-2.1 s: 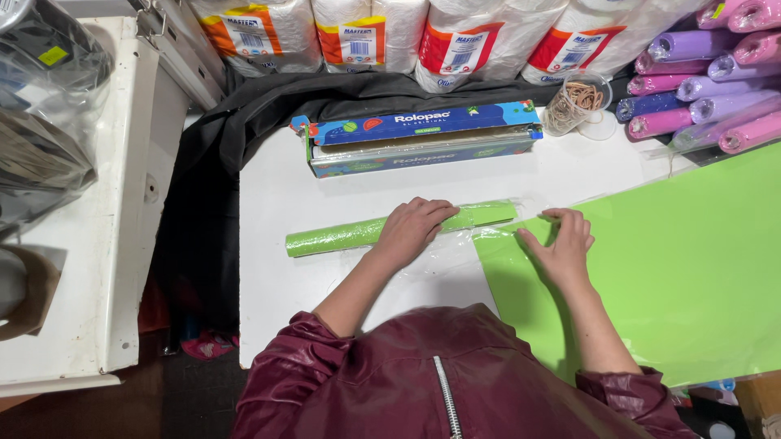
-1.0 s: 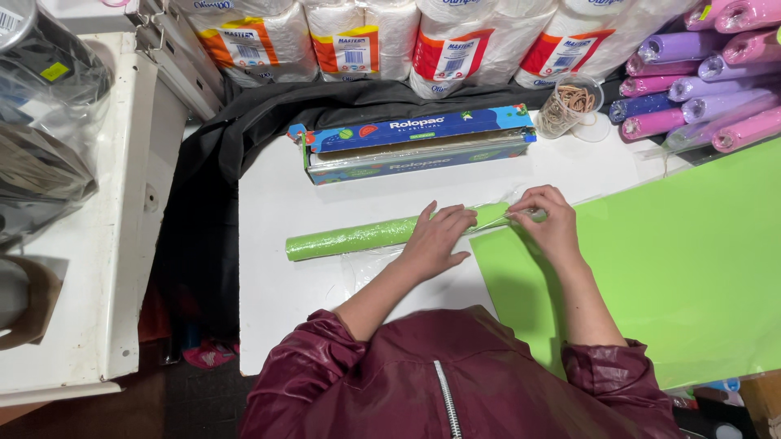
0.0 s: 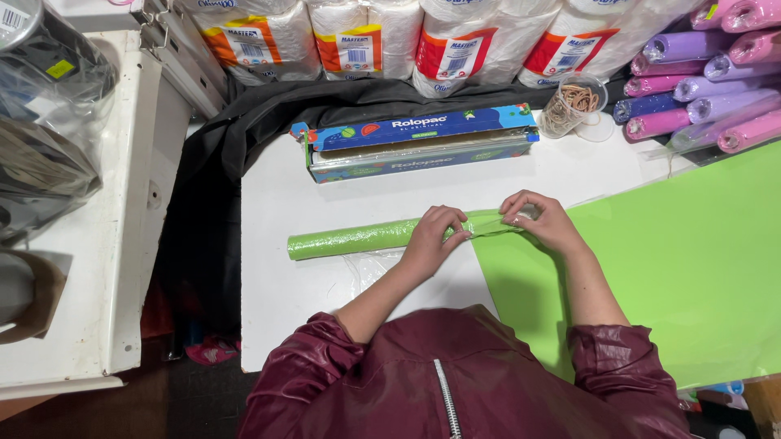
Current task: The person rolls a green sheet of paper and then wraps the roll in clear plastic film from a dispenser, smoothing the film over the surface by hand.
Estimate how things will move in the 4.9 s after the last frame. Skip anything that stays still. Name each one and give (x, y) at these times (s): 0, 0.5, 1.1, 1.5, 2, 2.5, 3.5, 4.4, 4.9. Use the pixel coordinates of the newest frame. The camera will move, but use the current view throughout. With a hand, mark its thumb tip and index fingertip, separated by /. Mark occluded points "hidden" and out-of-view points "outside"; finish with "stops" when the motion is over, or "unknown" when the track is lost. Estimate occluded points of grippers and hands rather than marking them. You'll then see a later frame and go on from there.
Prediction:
left hand: (470, 234)/(458, 233) (466, 245)/(457, 209) (390, 241)/(384, 226) (376, 228)/(365, 229) (371, 219)/(360, 222) (370, 221)/(363, 222) (368, 239)/(351, 241) (367, 229)/(357, 227) (362, 227)/(354, 222)
right hand: (503, 219)/(506, 216) (505, 209)/(508, 211) (503, 220)/(506, 221) (503, 219)/(506, 219) (508, 207)/(512, 206) (500, 209)/(507, 209) (518, 200)/(520, 200) (512, 190)/(521, 190) (500, 193)/(507, 180)

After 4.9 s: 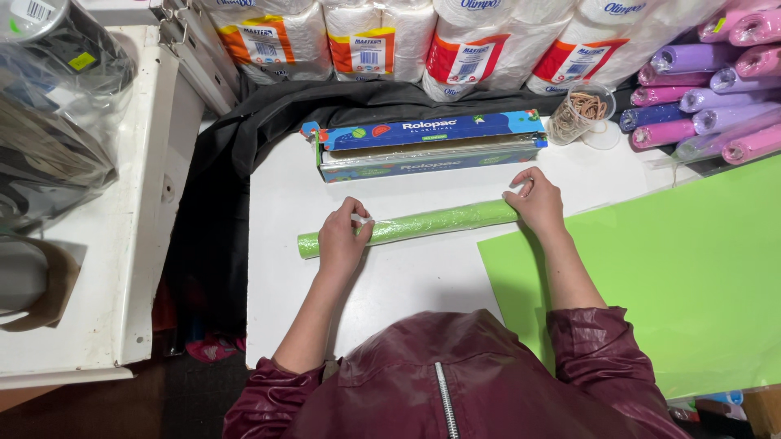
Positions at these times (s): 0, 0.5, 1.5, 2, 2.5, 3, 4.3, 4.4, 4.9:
green paper roll in clear film: (411, 227) (411, 227) (414, 219) (411, 227) (410, 223) (410, 224) (408, 246) (405, 245) (413, 255)
left hand: (371, 226)/(363, 221) (358, 222)/(357, 220) (369, 241)/(375, 212) (362, 251)/(371, 220) (362, 251)/(370, 220) (359, 252)/(367, 218) (364, 272)/(362, 255) (365, 276)/(363, 261) (374, 296)/(376, 274)
right hand: (508, 196)/(516, 183) (503, 198)/(514, 189) (533, 190)/(535, 179) (528, 203)/(528, 190) (531, 196)/(531, 190) (531, 197)/(528, 182) (504, 186)/(499, 205) (476, 212)/(479, 194) (492, 226)/(491, 212)

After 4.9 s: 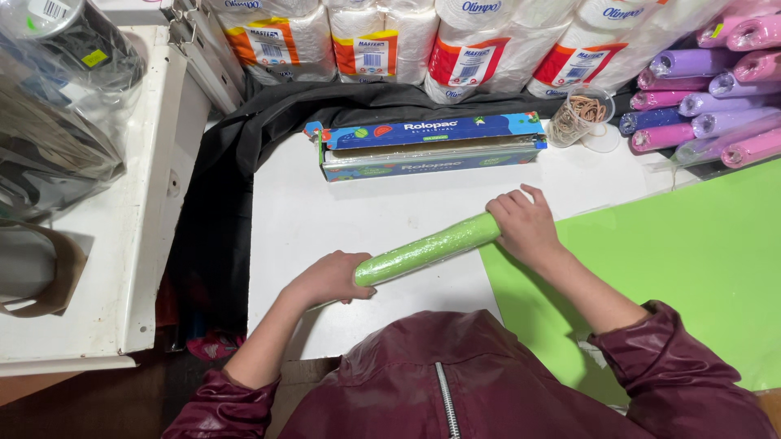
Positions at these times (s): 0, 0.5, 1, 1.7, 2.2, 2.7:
green paper roll in clear film: (412, 256) (413, 263) (407, 278) (422, 299) (402, 361) (637, 394)
left hand: (374, 295)/(376, 274) (355, 313)/(369, 289) (358, 321)/(370, 297) (365, 368)/(365, 306) (262, 343)/(294, 347) outside/(348, 411)
right hand: (491, 229)/(491, 214) (501, 231)/(484, 203) (512, 207)/(486, 197) (548, 235)/(522, 242) (538, 339)/(523, 334) outside

